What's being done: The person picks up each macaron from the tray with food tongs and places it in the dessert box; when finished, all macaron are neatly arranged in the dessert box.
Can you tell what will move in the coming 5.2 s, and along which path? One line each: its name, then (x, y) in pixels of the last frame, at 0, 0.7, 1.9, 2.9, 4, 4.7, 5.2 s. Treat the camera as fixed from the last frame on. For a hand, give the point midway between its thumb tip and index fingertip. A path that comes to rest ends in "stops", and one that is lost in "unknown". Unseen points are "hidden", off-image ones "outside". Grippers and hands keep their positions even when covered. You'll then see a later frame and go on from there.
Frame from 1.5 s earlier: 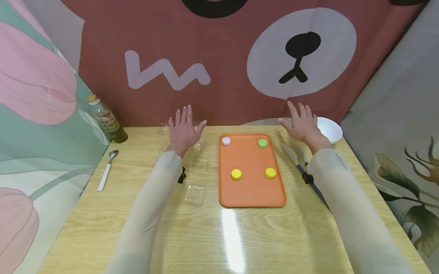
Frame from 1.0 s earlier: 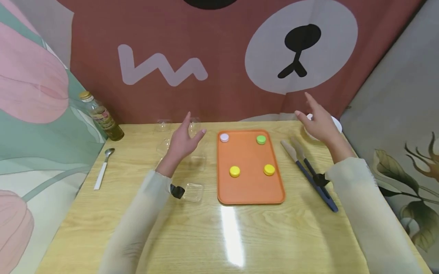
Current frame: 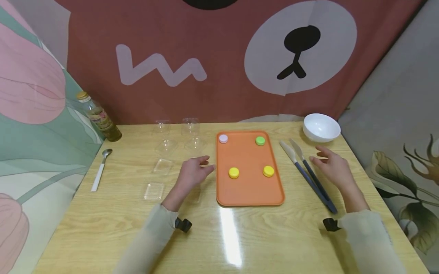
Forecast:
blue-handled food tongs: (307, 171) (307, 171) (308, 167) (293, 157) (258, 151) stops
left hand: (214, 162) (222, 169) (217, 174) stops
right hand: (315, 152) (311, 161) (311, 168) (293, 155) (260, 151) stops

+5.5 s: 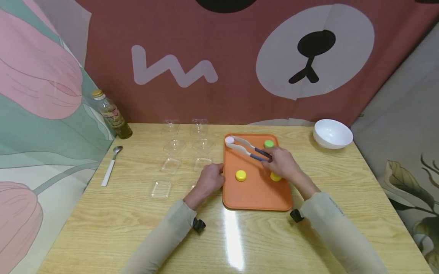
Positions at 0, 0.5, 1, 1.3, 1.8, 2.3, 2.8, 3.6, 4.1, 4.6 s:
blue-handled food tongs: (265, 157) (258, 157) (252, 157) (248, 156) (243, 154) (243, 155) (244, 154) (245, 155) (247, 153) (265, 153)
pale pink macaron: (229, 141) (220, 143) (212, 149) (207, 153) (203, 154) (203, 156) (203, 155) (204, 158) (207, 161) (207, 161)
right hand: (264, 157) (258, 157) (252, 157) (248, 156) (243, 153) (243, 154) (244, 153) (244, 155) (247, 152) (265, 153)

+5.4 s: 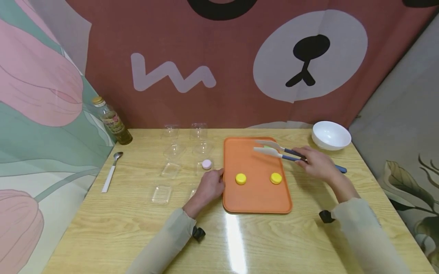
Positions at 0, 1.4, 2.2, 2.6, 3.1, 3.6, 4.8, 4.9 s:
blue-handled food tongs: (296, 156) (303, 161) (291, 154) (278, 151) (258, 150) (232, 151) (205, 154) (205, 154)
green macaron: (268, 148) (268, 148) (254, 140) (240, 139) (220, 142) (193, 152) (170, 164) (170, 164)
right hand: (296, 155) (304, 160) (292, 154) (278, 150) (258, 149) (231, 150) (204, 153) (204, 153)

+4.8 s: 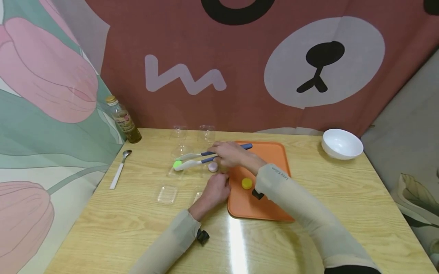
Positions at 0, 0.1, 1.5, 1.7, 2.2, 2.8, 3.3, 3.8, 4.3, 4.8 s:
blue-handled food tongs: (213, 156) (212, 156) (254, 143) (263, 146) (286, 167) (288, 184) (288, 187) (285, 182) (266, 181) (261, 180)
yellow macaron: (247, 183) (247, 183) (247, 183) (247, 183) (247, 183) (247, 183) (246, 181) (243, 174) (223, 181) (198, 183)
left hand: (230, 185) (230, 185) (231, 179) (223, 173) (201, 187) (196, 202) (197, 199) stops
right hand: (212, 155) (211, 155) (254, 142) (264, 146) (287, 167) (289, 184) (289, 186) (285, 182) (267, 181) (262, 180)

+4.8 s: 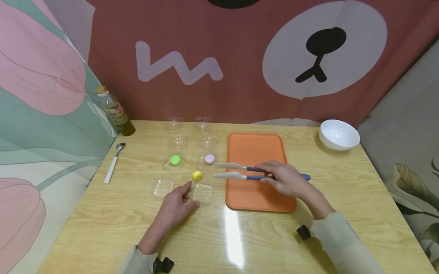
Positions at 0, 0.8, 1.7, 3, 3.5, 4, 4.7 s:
blue-handled food tongs: (259, 174) (236, 163) (239, 160) (256, 172) (254, 174) (264, 170) (325, 183)
yellow macaron: (198, 176) (198, 176) (198, 176) (212, 183) (209, 187) (215, 185) (215, 185)
clear square dessert box base: (203, 193) (203, 193) (203, 193) (212, 192) (212, 191) stops
left hand: (196, 192) (196, 196) (198, 195) (206, 190) stops
right hand: (260, 174) (236, 164) (239, 161) (258, 173) (255, 175) (265, 172) (325, 183)

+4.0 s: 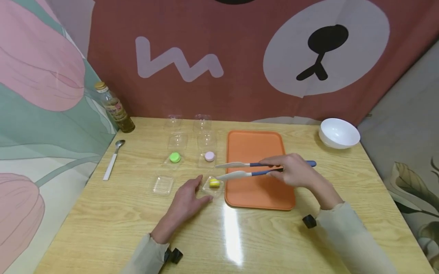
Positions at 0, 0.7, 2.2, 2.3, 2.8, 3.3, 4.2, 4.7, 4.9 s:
blue-handled food tongs: (264, 168) (325, 182) (313, 174) (304, 172) (245, 161) (219, 167) (208, 174) stops
yellow macaron: (278, 176) (278, 176) (263, 156) (254, 155) (195, 158) (173, 170) (166, 182) stops
left hand: (208, 186) (208, 185) (187, 176) (177, 174) (159, 182) (161, 182) stops
right hand: (266, 170) (325, 182) (314, 175) (306, 173) (247, 163) (221, 168) (210, 175) stops

